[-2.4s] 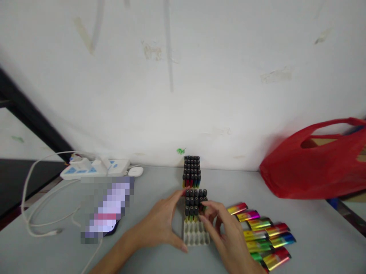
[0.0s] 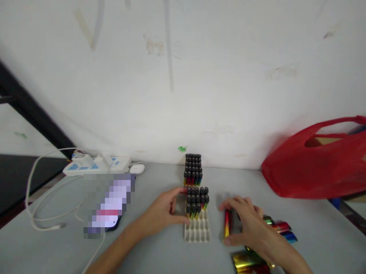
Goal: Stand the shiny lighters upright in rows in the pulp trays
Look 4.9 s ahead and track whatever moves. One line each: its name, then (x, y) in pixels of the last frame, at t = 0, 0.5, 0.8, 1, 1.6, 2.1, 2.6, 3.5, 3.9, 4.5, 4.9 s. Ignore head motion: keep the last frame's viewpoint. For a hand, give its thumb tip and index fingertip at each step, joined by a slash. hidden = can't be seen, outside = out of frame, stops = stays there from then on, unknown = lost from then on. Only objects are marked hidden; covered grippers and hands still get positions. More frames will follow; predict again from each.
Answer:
red and gold lighter: (228, 224) (222, 210) (222, 207) (230, 204) (225, 214) (224, 215) (223, 215) (223, 216) (223, 214) (217, 213) (209, 215)
right hand: (230, 237)/(221, 214) (220, 216)/(213, 195) (214, 204)/(214, 192) (223, 192)/(218, 194) (218, 197)/(225, 225) (217, 199)/(226, 225) (216, 199)/(223, 226) (216, 203)/(224, 226) (218, 196)/(218, 222) (215, 204)/(214, 211) (208, 217)/(203, 210)

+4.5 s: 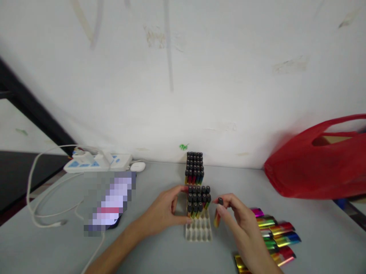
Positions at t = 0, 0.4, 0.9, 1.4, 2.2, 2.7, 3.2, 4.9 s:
red and gold lighter: (218, 212) (210, 214) (208, 214) (205, 209) stops
magenta and gold lighter: (256, 213) (256, 213) (256, 213) (245, 213) (236, 213) (228, 207) (228, 206) (229, 213)
right hand: (217, 203)/(215, 210) (209, 216)/(204, 209) (207, 217)/(204, 209) (229, 199)/(229, 193) (228, 202)/(232, 200) (229, 205)/(226, 197) (222, 204)/(216, 210) (222, 197)/(228, 222)

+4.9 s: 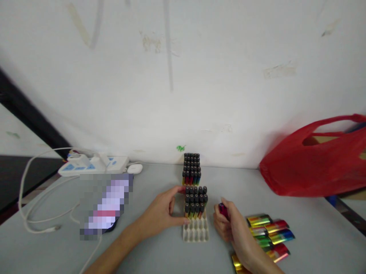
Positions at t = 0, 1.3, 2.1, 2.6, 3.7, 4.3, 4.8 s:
magenta and gold lighter: (224, 212) (223, 213) (214, 209) (209, 210) stops
silver and gold lighter: (258, 231) (258, 231) (258, 231) (258, 231) (258, 231) (253, 232) (250, 233)
blue and gold lighter: (282, 237) (282, 237) (282, 237) (282, 237) (282, 237) (282, 237) (290, 237)
green and gold lighter: (263, 242) (263, 242) (263, 242) (263, 242) (263, 242) (254, 243) (249, 244)
red and gold lighter: (277, 253) (277, 253) (277, 253) (277, 253) (277, 253) (277, 253) (256, 251)
right hand: (218, 197)/(225, 221) (218, 196)/(222, 223) (218, 200)/(211, 202) (211, 210)/(206, 207) (211, 211)/(205, 206) (225, 196)/(234, 187) (238, 230)/(256, 208)

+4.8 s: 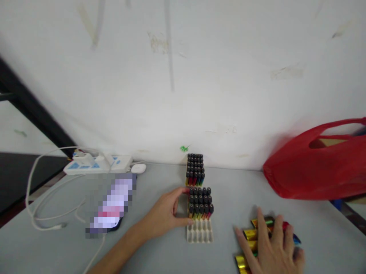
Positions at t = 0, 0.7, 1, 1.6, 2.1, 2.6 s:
green and gold lighter: (262, 222) (223, 193) (215, 200) stops
red and gold lighter: (285, 227) (229, 184) (219, 184) (219, 190) stops
silver and gold lighter: (253, 234) (226, 215) (223, 217) stops
blue and gold lighter: (296, 240) (235, 186) (224, 184) (224, 186) (242, 185) (239, 191)
green and gold lighter: (253, 246) (231, 221) (229, 220) stops
red and gold lighter: (262, 253) (240, 250) (243, 248) (243, 241) stops
gold and green lighter: (242, 263) (233, 241) (235, 243) (235, 238) stops
left hand: (195, 224)/(193, 194) (195, 223)/(194, 193) (195, 224)/(193, 195) (196, 225)/(193, 194) (197, 241)/(192, 192) (194, 253)/(193, 189)
right hand: (242, 232)/(259, 210) (217, 218)/(214, 189) (218, 223)/(209, 196) (223, 183)/(227, 190) (233, 181)/(232, 181) (238, 177)/(238, 201)

